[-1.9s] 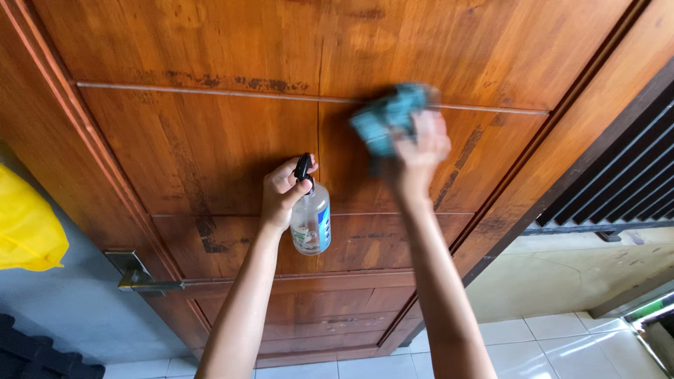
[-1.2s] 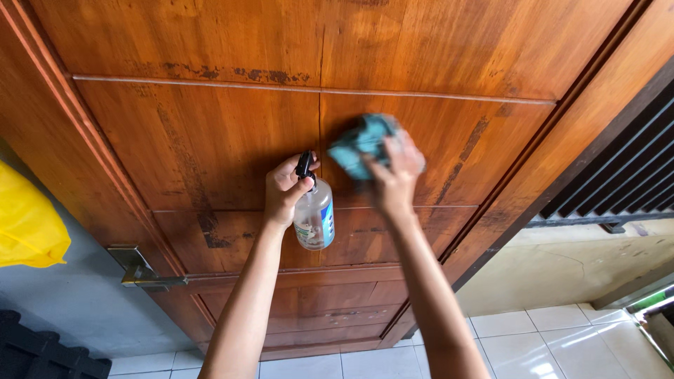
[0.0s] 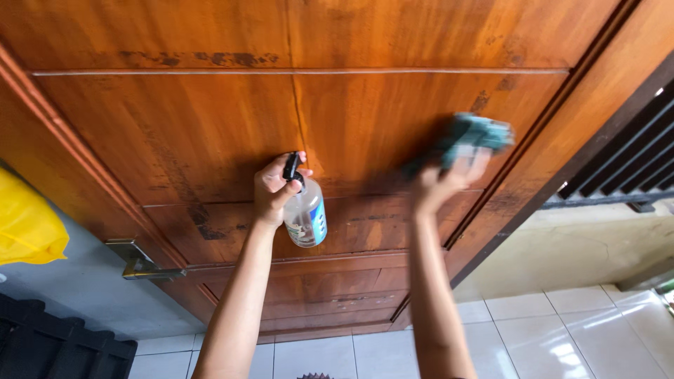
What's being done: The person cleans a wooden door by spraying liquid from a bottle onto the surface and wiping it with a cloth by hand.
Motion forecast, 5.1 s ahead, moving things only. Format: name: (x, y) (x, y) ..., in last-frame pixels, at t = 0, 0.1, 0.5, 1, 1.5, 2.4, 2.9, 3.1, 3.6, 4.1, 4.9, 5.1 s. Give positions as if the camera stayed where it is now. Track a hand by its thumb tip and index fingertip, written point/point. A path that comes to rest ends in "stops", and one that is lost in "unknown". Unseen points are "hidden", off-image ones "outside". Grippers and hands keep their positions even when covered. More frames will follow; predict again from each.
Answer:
clear spray bottle with black nozzle: (303, 210) (304, 208) (303, 208) (325, 219) (374, 219) (388, 216) (386, 216) (385, 216) (385, 220) (383, 217) (375, 219) (374, 227)
teal cleaning cloth: (470, 140) (398, 149) (421, 161) (355, 184) (472, 164) (452, 142) (469, 125) (502, 88) (479, 96) (417, 144) (435, 149) (516, 80)
left hand: (298, 182)/(300, 157) (296, 182)/(298, 155) (292, 184)/(291, 160) (311, 195)/(305, 173) (364, 199)/(359, 175) (380, 194)/(376, 173) (378, 195)/(373, 174) (377, 195)/(372, 174) (377, 195)/(374, 174) (376, 191)/(375, 176) (371, 193)/(367, 176) (371, 199)/(368, 182)
right hand: (436, 156)/(459, 140) (383, 170)/(394, 153) (401, 168)/(409, 164) (348, 199)/(345, 190) (447, 177)/(461, 167) (438, 161)/(441, 147) (459, 143)/(466, 127) (477, 121)/(489, 93) (470, 106)/(473, 96) (416, 158)/(407, 147) (427, 160)/(431, 151) (485, 109)/(505, 82)

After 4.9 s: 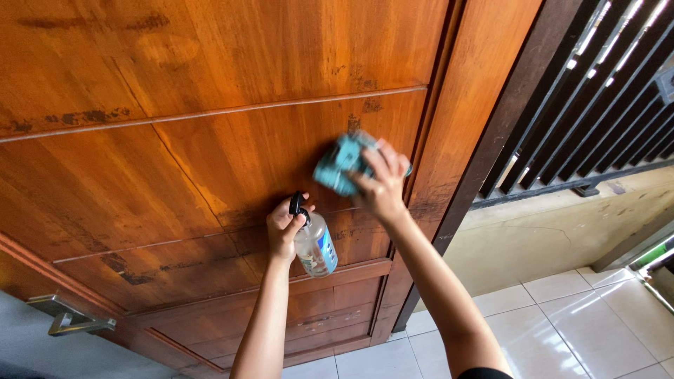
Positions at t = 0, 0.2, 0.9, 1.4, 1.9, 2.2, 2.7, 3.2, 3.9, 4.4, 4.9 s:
clear spray bottle with black nozzle: (313, 241) (313, 250) (309, 246) (310, 245) (310, 246) (308, 248) (320, 244) (391, 211) (354, 260) (342, 244) (333, 245)
teal cleaning cloth: (353, 164) (407, 86) (401, 101) (377, 203) (389, 119) (352, 216) (438, 205) (429, 212) (430, 207) (473, 106) (441, 156)
left hand: (302, 217)/(302, 199) (303, 223)/(305, 204) (296, 221)/(297, 202) (296, 223)/(296, 203) (296, 222)/(298, 204) (294, 220)/(295, 204) (304, 213)/(301, 200) (403, 184)/(401, 163) (369, 226)/(365, 214) (343, 219)/(339, 199) (335, 219)/(332, 197)
right hand: (350, 176)/(346, 168) (389, 119)/(395, 91) (388, 128)/(395, 103) (370, 214)/(372, 199) (372, 143)/(374, 124) (350, 229)/(346, 222) (430, 211)/(443, 199) (424, 217)/(432, 205) (421, 214)/(433, 202) (454, 127)/(466, 109) (432, 165)/(441, 150)

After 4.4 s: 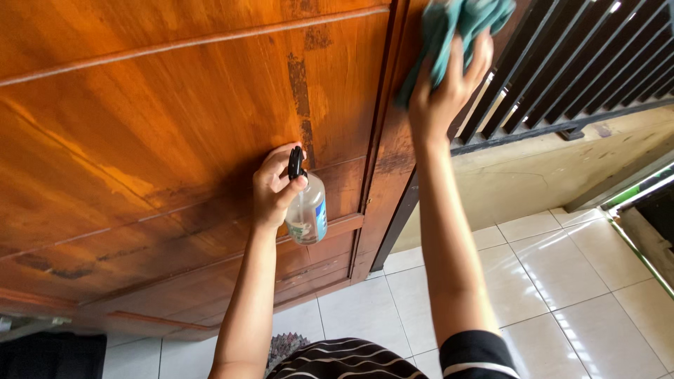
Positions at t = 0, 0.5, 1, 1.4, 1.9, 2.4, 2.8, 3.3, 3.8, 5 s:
clear spray bottle with black nozzle: (305, 205) (298, 206) (294, 203) (296, 203) (295, 203) (302, 204) (324, 189) (322, 186) (330, 201) (324, 253)
teal cleaning cloth: (455, 34) (417, 99) (381, 148) (408, 35) (382, 132) (409, 97) (390, 103) outside outside (376, 145)
left hand: (304, 179)/(300, 155) (297, 178)/(294, 153) (293, 178)/(290, 151) (293, 176)/(290, 148) (291, 174)/(287, 146) (291, 170)/(287, 146) (316, 153)/(308, 131) (312, 144)/(304, 127) (314, 158)/(308, 146) (294, 224)/(291, 211)
right hand: (432, 63)/(446, 39) (407, 110)/(416, 92) (362, 152)/(369, 145) (393, 68)/(398, 41) (373, 139)/(379, 124) (398, 111)/(404, 94) (389, 118)/(388, 105) (391, 9)/outside outside (364, 159)/(363, 146)

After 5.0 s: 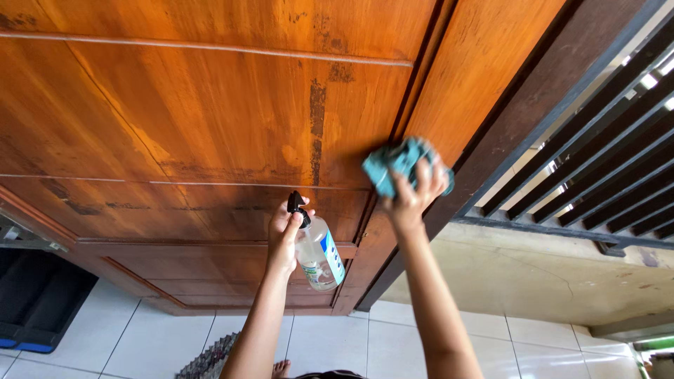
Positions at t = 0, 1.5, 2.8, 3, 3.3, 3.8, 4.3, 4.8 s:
clear spray bottle with black nozzle: (317, 251) (354, 239) (312, 235) (315, 236) (312, 235) (315, 233) (314, 238) (308, 248)
teal cleaning cloth: (403, 168) (438, 226) (403, 192) (430, 157) (388, 213) (435, 163) (388, 207) (361, 197)
left hand: (300, 212)/(302, 200) (374, 224)/(373, 210) (320, 211)/(312, 198) (323, 212)/(314, 200) (319, 209)/(309, 198) (319, 206)/(309, 197) (318, 210)/(312, 201) (309, 222)/(303, 212)
right hand: (388, 178)/(391, 165) (432, 228)/(445, 220) (391, 194)/(392, 191) (412, 173)/(415, 160) (376, 223)/(376, 218) (414, 174)/(419, 166) (384, 213)/(375, 211) (354, 210)/(345, 207)

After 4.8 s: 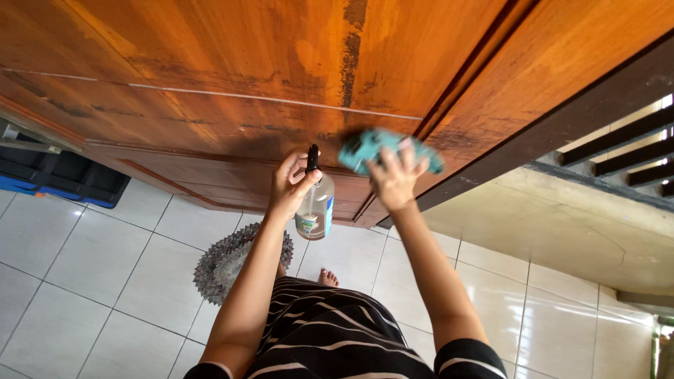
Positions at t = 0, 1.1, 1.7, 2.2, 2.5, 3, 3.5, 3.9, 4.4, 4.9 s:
clear spray bottle with black nozzle: (315, 202) (269, 196) (271, 201) (226, 199) (208, 180) (213, 169) (212, 170) (209, 172) (213, 177) (217, 188)
teal cleaning cloth: (386, 152) (386, 147) (464, 125) (380, 132) (347, 147) (287, 110) (313, 113) (370, 130) (305, 135) (315, 146)
left hand: (320, 173)/(315, 160) (272, 171)/(273, 154) (296, 194)/(303, 181) (243, 180)/(253, 164) (214, 160)/(223, 138) (207, 143)/(216, 124) (207, 147)/(218, 127) (204, 150)/(213, 128) (209, 151)/(220, 134) (215, 164)/(221, 149)
right hand: (375, 165)/(366, 161) (386, 157)/(378, 155) (448, 137)/(466, 118) (366, 142)/(372, 140) (341, 153)/(352, 140) (281, 122)/(272, 112) (294, 125)/(311, 117) (346, 129)/(360, 121) (298, 142)/(297, 132) (298, 152)/(319, 142)

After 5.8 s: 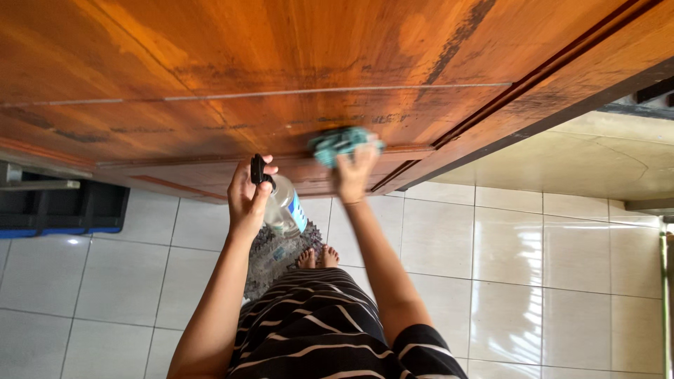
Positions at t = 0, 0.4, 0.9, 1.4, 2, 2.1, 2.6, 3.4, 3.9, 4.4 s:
clear spray bottle with black nozzle: (282, 204) (281, 208) (273, 203) (278, 233) (202, 203) (193, 198) (166, 191) (157, 187) (170, 187) (179, 187)
teal cleaning cloth: (343, 145) (408, 138) (414, 130) (424, 131) (272, 129) (315, 120) (265, 103) (239, 112) (330, 114) (392, 129)
left hand: (269, 184)/(265, 162) (271, 190)/(266, 168) (263, 184)/(258, 161) (302, 212)/(293, 206) (197, 186)/(197, 155) (186, 180)/(190, 151) (153, 170)/(172, 139) (139, 165)/(162, 138) (152, 166)/(167, 138) (163, 163)/(170, 136)
right hand: (345, 151)/(357, 140) (391, 142)/(419, 130) (397, 142)/(410, 125) (410, 142)/(419, 124) (278, 141)/(277, 131) (319, 131)/(336, 117) (265, 115)/(268, 102) (247, 122)/(233, 108) (314, 126)/(342, 112) (370, 132)/(403, 118)

